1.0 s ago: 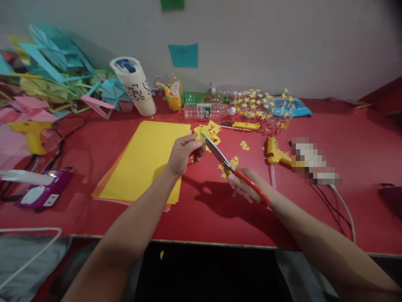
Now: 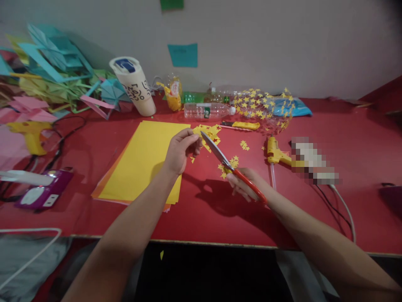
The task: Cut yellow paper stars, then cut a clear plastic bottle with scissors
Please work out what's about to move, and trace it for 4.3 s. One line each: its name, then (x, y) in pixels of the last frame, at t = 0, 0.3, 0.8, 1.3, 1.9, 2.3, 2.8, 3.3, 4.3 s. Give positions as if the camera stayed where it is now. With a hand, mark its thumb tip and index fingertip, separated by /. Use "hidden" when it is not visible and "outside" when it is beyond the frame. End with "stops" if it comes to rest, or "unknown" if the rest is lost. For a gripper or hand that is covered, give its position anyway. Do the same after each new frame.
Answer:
left hand: (198, 136)/(193, 141) (196, 137)/(191, 141) (196, 140)/(193, 145) (198, 142)/(195, 147) (201, 141)/(200, 147) stops

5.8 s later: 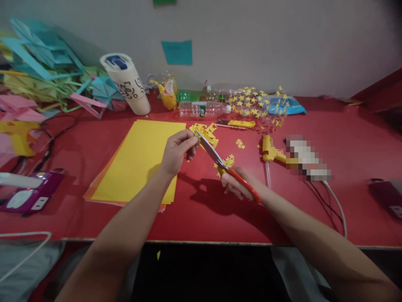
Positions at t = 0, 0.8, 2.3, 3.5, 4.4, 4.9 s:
red and yellow scissors: (226, 169) (226, 168) (261, 138) (268, 135) (241, 141) (258, 144)
small yellow paper star piece: (194, 133) (195, 133) (221, 162) hidden hidden hidden
stack of yellow paper sheets: (141, 161) (141, 161) (141, 161) (141, 161) (142, 161) (133, 160)
left hand: (198, 139)/(194, 147) (198, 139)/(196, 147) (220, 161)/(217, 166) (185, 159)/(185, 157) (177, 167)/(172, 152) (169, 164)/(167, 152)
right hand: (213, 175)/(226, 186) (214, 171)/(227, 186) (248, 136)/(246, 153) (254, 133)/(251, 148) (233, 148)/(244, 157) (259, 150)/(267, 157)

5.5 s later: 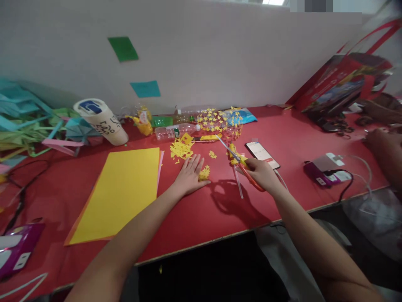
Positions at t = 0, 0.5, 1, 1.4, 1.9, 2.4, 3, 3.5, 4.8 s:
red and yellow scissors: (241, 163) (239, 156) (209, 179) (225, 148) (206, 142) stops
pile of yellow paper stars: (204, 174) (218, 160) (212, 161) stops
clear plastic cup of yellow scraps: (143, 122) (143, 122) (143, 122) (143, 122) (143, 122) (141, 120) (168, 160) (155, 166) (166, 168)
left hand: (210, 181)/(204, 159) (228, 162)/(223, 149) (159, 152)/(159, 150) (162, 158)/(165, 156) (158, 151)/(156, 147) (149, 129)/(135, 122) (172, 168)/(164, 146) (164, 172)/(152, 162) (168, 176)/(163, 157)
right hand: (234, 165)/(248, 171) (232, 160)/(247, 167) (218, 183)/(216, 180) (227, 152)/(228, 151) (212, 144)/(212, 141) (200, 155)/(198, 153) (170, 159)/(170, 162) (178, 147)/(176, 147) (177, 140)/(177, 151)

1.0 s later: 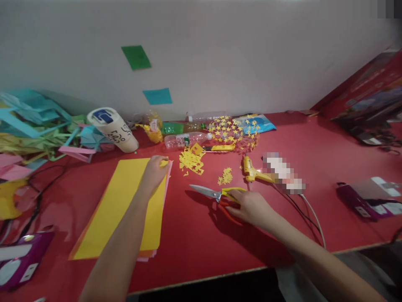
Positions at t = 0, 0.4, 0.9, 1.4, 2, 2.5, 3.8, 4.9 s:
red and yellow scissors: (220, 196) (239, 161) (217, 152) stops
pile of yellow paper scraps: (192, 159) (192, 159) (192, 159) (192, 159) (192, 159) (189, 160) (191, 164) (187, 182)
clear plastic cup of yellow scraps: (154, 129) (154, 129) (154, 129) (151, 127) (177, 174) (162, 181) (173, 183) (184, 185)
left hand: (168, 163)/(168, 160) (170, 169)/(173, 166) (166, 161)/(165, 156) (159, 137)/(145, 129) (181, 182)/(173, 159) (171, 187)/(159, 176) (176, 191)/(171, 171) (191, 189)/(181, 170)
right hand: (230, 202)/(228, 197) (241, 166)/(242, 164) (224, 155)/(224, 151) (211, 169)/(208, 166) (178, 175)/(178, 177) (188, 159)/(185, 158) (186, 152)/(187, 162) (179, 169)/(181, 177)

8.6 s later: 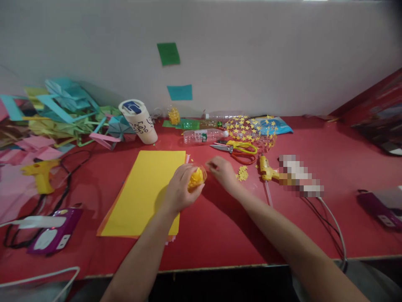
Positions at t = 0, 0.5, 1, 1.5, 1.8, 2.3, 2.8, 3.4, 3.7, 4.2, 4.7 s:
red and yellow scissors: (232, 149) (232, 149) (232, 149) (232, 149) (232, 149) (232, 149) (232, 149) (232, 149) (232, 149) (222, 148) (221, 152)
clear plastic cup of yellow scraps: (196, 178) (203, 187) (202, 185) (182, 149) (170, 124) (171, 122) stops
clear plastic bottle with white cap: (205, 137) (205, 137) (205, 137) (205, 137) (205, 137) (205, 137) (200, 133) (193, 152) (193, 157) stops
green and clear bottle label: (204, 137) (204, 137) (204, 137) (204, 137) (204, 137) (204, 137) (193, 138) (185, 152) (186, 152) (189, 153) (190, 154)
left hand: (200, 181)/(198, 169) (206, 190)/(208, 171) (206, 189)/(206, 168) (183, 153)/(173, 135) (174, 126)/(166, 111) (187, 129)/(183, 115) (191, 143)/(191, 130) (200, 160)/(198, 158) (199, 166)/(193, 164) (200, 168)/(195, 165) (201, 169)/(196, 165)
right hand: (208, 165)/(205, 169) (203, 190)/(203, 193) (211, 195)/(206, 195) (227, 158)/(220, 161) (228, 159)/(223, 165) (226, 162)/(223, 168) (224, 166)/(222, 167) (202, 171)/(208, 159) (234, 159)/(235, 159) (229, 153)/(227, 151) (240, 146)/(237, 144)

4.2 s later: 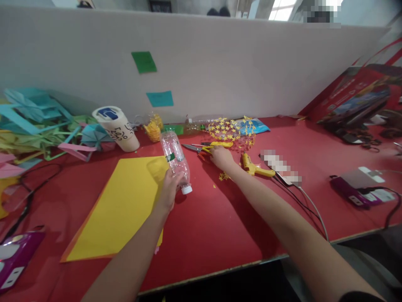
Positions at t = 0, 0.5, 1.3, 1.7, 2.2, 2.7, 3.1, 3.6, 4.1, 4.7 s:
clear plastic bottle with white cap: (176, 160) (178, 160) (189, 163) (182, 159) (191, 158) (191, 158) (197, 162) (208, 164) (209, 168) (208, 157)
yellow utility knife: (215, 143) (217, 143) (206, 175) (210, 178) (210, 179) (211, 178) (212, 176) (226, 171) (238, 171) (268, 154)
green and clear bottle label: (171, 157) (173, 157) (182, 157) (177, 156) (186, 158) (187, 159) (195, 163) (206, 167) (225, 170) (251, 156)
left hand: (183, 171)/(179, 169) (184, 171)/(180, 169) (190, 173)/(193, 174) (196, 186)/(186, 169) (194, 176)/(187, 169) (194, 177)/(183, 168) (204, 184)/(192, 170) (209, 188)/(195, 170) (203, 191)/(194, 170) (195, 193)/(192, 170)
right hand: (214, 154)/(212, 153) (223, 146)/(221, 145) (208, 184)/(205, 178) (212, 181)/(206, 175) (212, 183)/(207, 176) (212, 181)/(208, 175) (212, 178)/(212, 172) (214, 175)/(219, 176) (222, 173)/(229, 178) (251, 154)/(259, 158)

